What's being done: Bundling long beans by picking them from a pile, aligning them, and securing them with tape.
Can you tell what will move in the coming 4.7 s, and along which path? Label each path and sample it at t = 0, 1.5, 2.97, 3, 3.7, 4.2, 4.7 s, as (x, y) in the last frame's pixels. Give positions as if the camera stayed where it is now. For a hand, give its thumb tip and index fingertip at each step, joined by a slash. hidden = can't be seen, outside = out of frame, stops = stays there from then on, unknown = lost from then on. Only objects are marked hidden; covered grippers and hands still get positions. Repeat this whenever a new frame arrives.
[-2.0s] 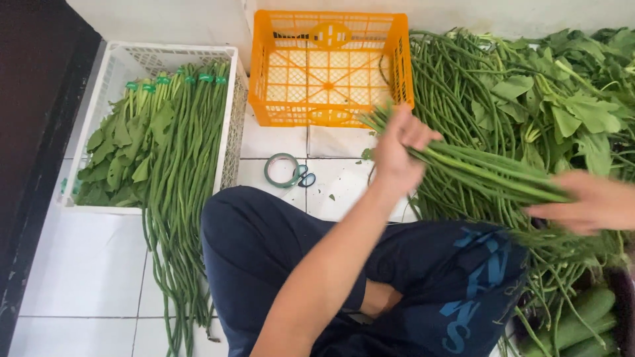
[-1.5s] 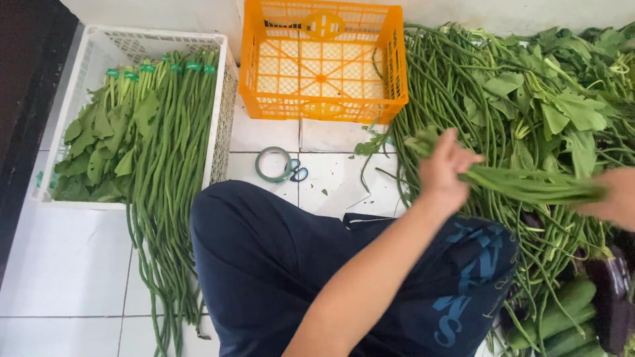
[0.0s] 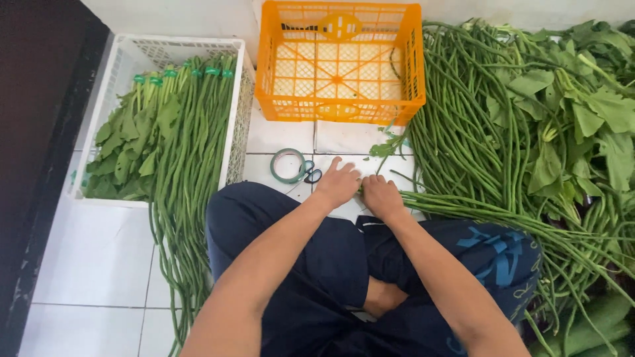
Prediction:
green tape roll: (288, 166) (337, 152) (357, 178) stops
left hand: (351, 187)/(354, 182) (335, 174)/(335, 162) (366, 198)/(369, 186) stops
right hand: (365, 191)/(368, 187) (379, 199)/(386, 176) (369, 196)/(373, 177) (369, 196)/(372, 177) (369, 195)/(379, 169) stops

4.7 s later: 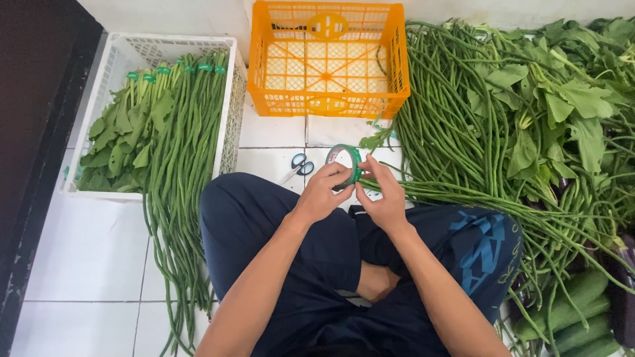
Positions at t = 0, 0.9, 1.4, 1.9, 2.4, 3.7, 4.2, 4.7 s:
green tape roll: (344, 165) (342, 169) (338, 173) (337, 175) (335, 177) stops
left hand: (354, 183)/(357, 172) (353, 185)/(356, 172) (351, 190)/(352, 182) (350, 191)/(350, 183) (349, 191)/(348, 183) (346, 191)/(341, 188) (348, 194)/(347, 191) (347, 195)/(347, 187)
right hand: (357, 182)/(370, 151) (359, 182)/(375, 149) (363, 177)/(370, 155) (362, 178)/(362, 160) (359, 180)/(362, 156) (361, 183)/(356, 167) (359, 184)/(356, 157) (359, 182)/(358, 157)

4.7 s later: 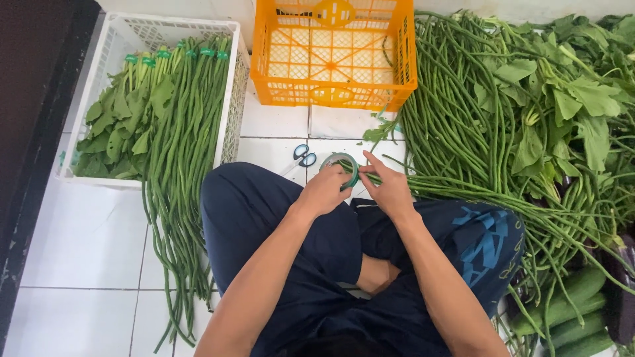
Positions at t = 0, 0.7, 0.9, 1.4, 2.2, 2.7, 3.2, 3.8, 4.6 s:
green tape roll: (339, 172) (340, 175) (341, 177) (352, 171) (356, 187) (357, 194) (356, 197) (356, 197) (354, 191)
left hand: (351, 187)/(351, 180) (349, 182)/(344, 187) (349, 183)/(344, 180) (356, 179)/(357, 168) (360, 198)/(361, 169) (364, 204)/(362, 178) (362, 206)/(366, 179) (364, 204)/(365, 170) (364, 196)/(364, 173)
right hand: (364, 175)/(364, 149) (366, 184)/(361, 168) (366, 186)/(362, 164) (363, 177)/(366, 164) (368, 170)/(367, 172) (371, 173)/(371, 173) (377, 167)/(373, 171) (371, 171)/(369, 162) (378, 164)/(378, 162)

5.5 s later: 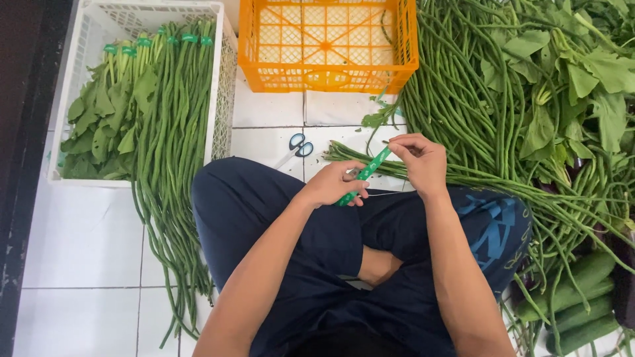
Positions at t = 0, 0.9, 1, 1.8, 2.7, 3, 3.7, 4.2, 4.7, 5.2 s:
green tape roll: (350, 187) (329, 167) (320, 163) (316, 158) (331, 168) (335, 175) (337, 177) (333, 179) (335, 176) (343, 192)
blue-and-black-handled scissors: (296, 150) (296, 150) (296, 150) hidden (392, 183) (387, 182) (385, 180) (337, 134) (292, 138) (292, 138)
strip of green tape: hidden hidden hidden hidden hidden hidden (343, 151) (342, 154) (343, 152) (357, 171)
left hand: (365, 184)/(362, 170) (339, 170)/(341, 152) (331, 167)/(330, 145) (325, 164)/(326, 133) (338, 174)/(343, 148) (341, 181)/(348, 156) (342, 184)/(349, 149) (338, 189)/(345, 150) (337, 187)/(348, 150) (344, 206)/(359, 173)
right hand: (391, 146)/(392, 143) (337, 129)/(327, 116) (315, 143)/(301, 129) (321, 150)/(319, 150) (392, 190)/(398, 186) (386, 190)/(392, 188) (393, 186)/(386, 182) (341, 146)/(346, 133) (340, 124)/(328, 130) (359, 161)/(352, 142)

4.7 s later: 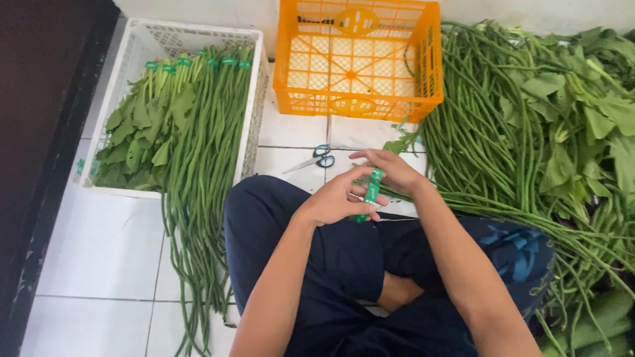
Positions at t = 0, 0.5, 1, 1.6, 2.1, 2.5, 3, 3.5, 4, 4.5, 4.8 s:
green tape roll: (368, 197) (377, 216) (368, 224) (330, 187) (306, 164) stops
strip of green tape: (377, 176) (386, 194) (402, 172) (419, 168) (406, 173) (405, 155) (388, 161) (387, 164) (388, 165) (382, 166) (404, 156)
left hand: (371, 209)/(381, 174) (375, 227)/(389, 195) (368, 230)/(382, 199) (301, 161)/(309, 144) (342, 191)/(358, 158) (350, 176)/(352, 174) (356, 174)/(356, 173) (371, 182)/(375, 173) (401, 176)/(397, 158) (375, 160)/(370, 167) (366, 162)/(364, 167)
right hand: (368, 149)/(355, 153) (385, 184)/(379, 166) (415, 163)/(421, 152) (428, 162)/(440, 148) (415, 168)/(426, 149) (408, 165)/(415, 150) (374, 201)/(380, 163) (380, 179)/(390, 177) (384, 173)/(389, 175) (373, 182)/(383, 177) (385, 183)/(409, 150)

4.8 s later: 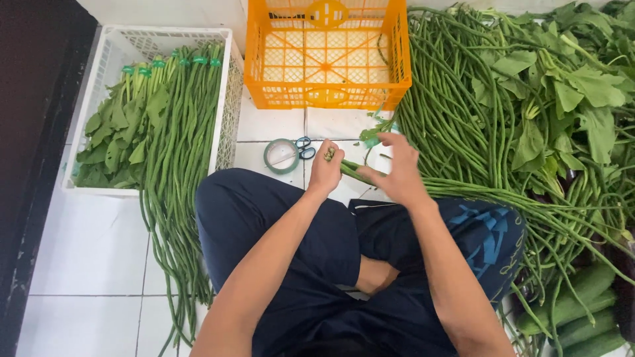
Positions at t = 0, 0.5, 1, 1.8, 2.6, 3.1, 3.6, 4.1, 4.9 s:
strip of green tape: (373, 142) (356, 170) (359, 163) (358, 170) (352, 166) (348, 169) (350, 166) (352, 171) (346, 167)
right hand: (356, 170)/(378, 135) (359, 172)/(373, 150) (360, 166)/(375, 145) (357, 177)/(368, 153) (353, 172)/(364, 150) (348, 173)/(356, 159) (346, 175)/(353, 156) (350, 180)/(355, 161) (344, 177)/(352, 161)

